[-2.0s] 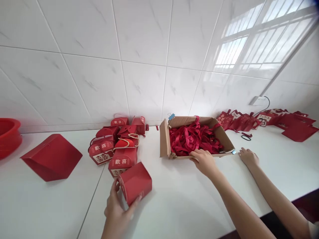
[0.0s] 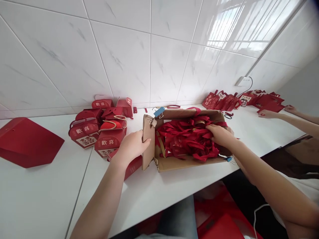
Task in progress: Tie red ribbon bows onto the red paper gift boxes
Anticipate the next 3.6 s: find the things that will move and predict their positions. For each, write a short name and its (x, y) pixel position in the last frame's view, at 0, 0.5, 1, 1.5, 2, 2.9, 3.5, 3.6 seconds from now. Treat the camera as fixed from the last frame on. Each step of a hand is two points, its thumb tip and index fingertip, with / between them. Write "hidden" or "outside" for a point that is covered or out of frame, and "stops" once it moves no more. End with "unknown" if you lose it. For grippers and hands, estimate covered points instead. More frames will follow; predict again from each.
bunch of red ribbons: (189, 139) (189, 138) (187, 141) (184, 142) (186, 145) (184, 146) (181, 143) (182, 143)
right hand: (212, 136)/(204, 131) (211, 135)/(205, 131) (201, 137)/(200, 124) (176, 166)/(171, 148) (203, 139)/(200, 129) (190, 174)/(179, 151) (185, 151)/(174, 139) (187, 144)/(176, 138)

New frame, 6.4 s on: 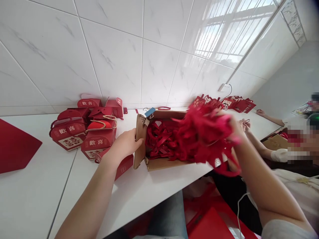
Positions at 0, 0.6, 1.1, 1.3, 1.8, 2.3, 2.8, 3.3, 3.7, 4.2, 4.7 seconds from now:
bunch of red ribbons: hidden (178, 144) (181, 143) (180, 141) (182, 141) (185, 140) (181, 141) (186, 143) (181, 141) stops

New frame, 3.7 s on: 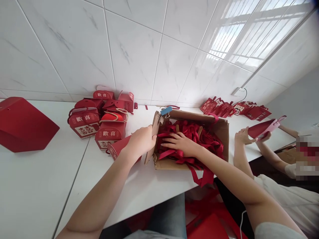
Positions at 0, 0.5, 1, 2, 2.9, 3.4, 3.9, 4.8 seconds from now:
bunch of red ribbons: (192, 142) (194, 144) (193, 144) (200, 144) stops
small red printed tag: hidden hidden hidden hidden (190, 121) (203, 117) hidden hidden
left hand: (154, 136)/(152, 137) (154, 136)/(152, 136) (155, 136)/(152, 137) (177, 150)/(183, 148) (190, 123)/(187, 114) (202, 120)/(193, 111) (195, 115)/(187, 107) (155, 150)/(160, 142)
right hand: (177, 147)/(164, 144) (184, 145)/(183, 144) (182, 147)/(183, 149) (194, 145)/(194, 149) (210, 122)/(207, 126) (209, 123)/(201, 122) (210, 129)/(203, 135) (197, 144)/(198, 149)

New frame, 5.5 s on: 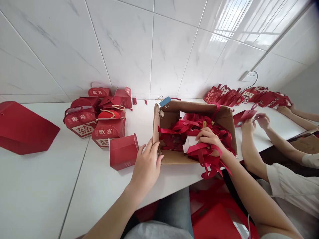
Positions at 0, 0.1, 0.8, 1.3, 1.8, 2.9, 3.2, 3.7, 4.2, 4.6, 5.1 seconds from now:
open cardboard box with blue clips: (194, 133) (194, 132) (194, 132) (184, 137) (182, 138) (184, 141) (184, 141) (181, 142) (183, 139) stops
bunch of red ribbons: (204, 139) (203, 139) (198, 144) (198, 144) (186, 147) (176, 145) (177, 142) (171, 141) (164, 139) stops
left hand: (157, 152)/(160, 144) (154, 153)/(159, 142) (148, 155)/(157, 141) (197, 140)/(201, 133) (195, 146)/(205, 145) (177, 137)/(185, 135) (208, 164)/(221, 158) (188, 150)/(197, 149) (174, 136)/(177, 140) (175, 137)/(174, 139) (175, 136)/(174, 140)
right hand: (199, 142)/(199, 147) (196, 141)/(197, 145) (222, 132)/(222, 129) (231, 137)/(225, 142) (237, 147)/(230, 154) (247, 156)/(241, 164) (249, 158)/(239, 161) (244, 157)/(240, 165) (243, 157)/(238, 164) (246, 159)/(235, 161) (248, 160)/(236, 160)

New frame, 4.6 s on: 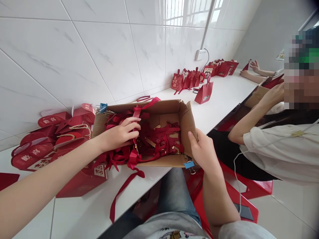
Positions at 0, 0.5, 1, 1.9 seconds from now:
bunch of red ribbons: (126, 141) (126, 141) (129, 141) (133, 132)
left hand: (134, 136)/(134, 139) (133, 137)/(133, 140) (139, 139)/(143, 139) (133, 174)/(132, 168)
right hand: (190, 132)/(186, 136) (190, 132)/(186, 136) (189, 131)/(185, 135) (178, 121)/(181, 125)

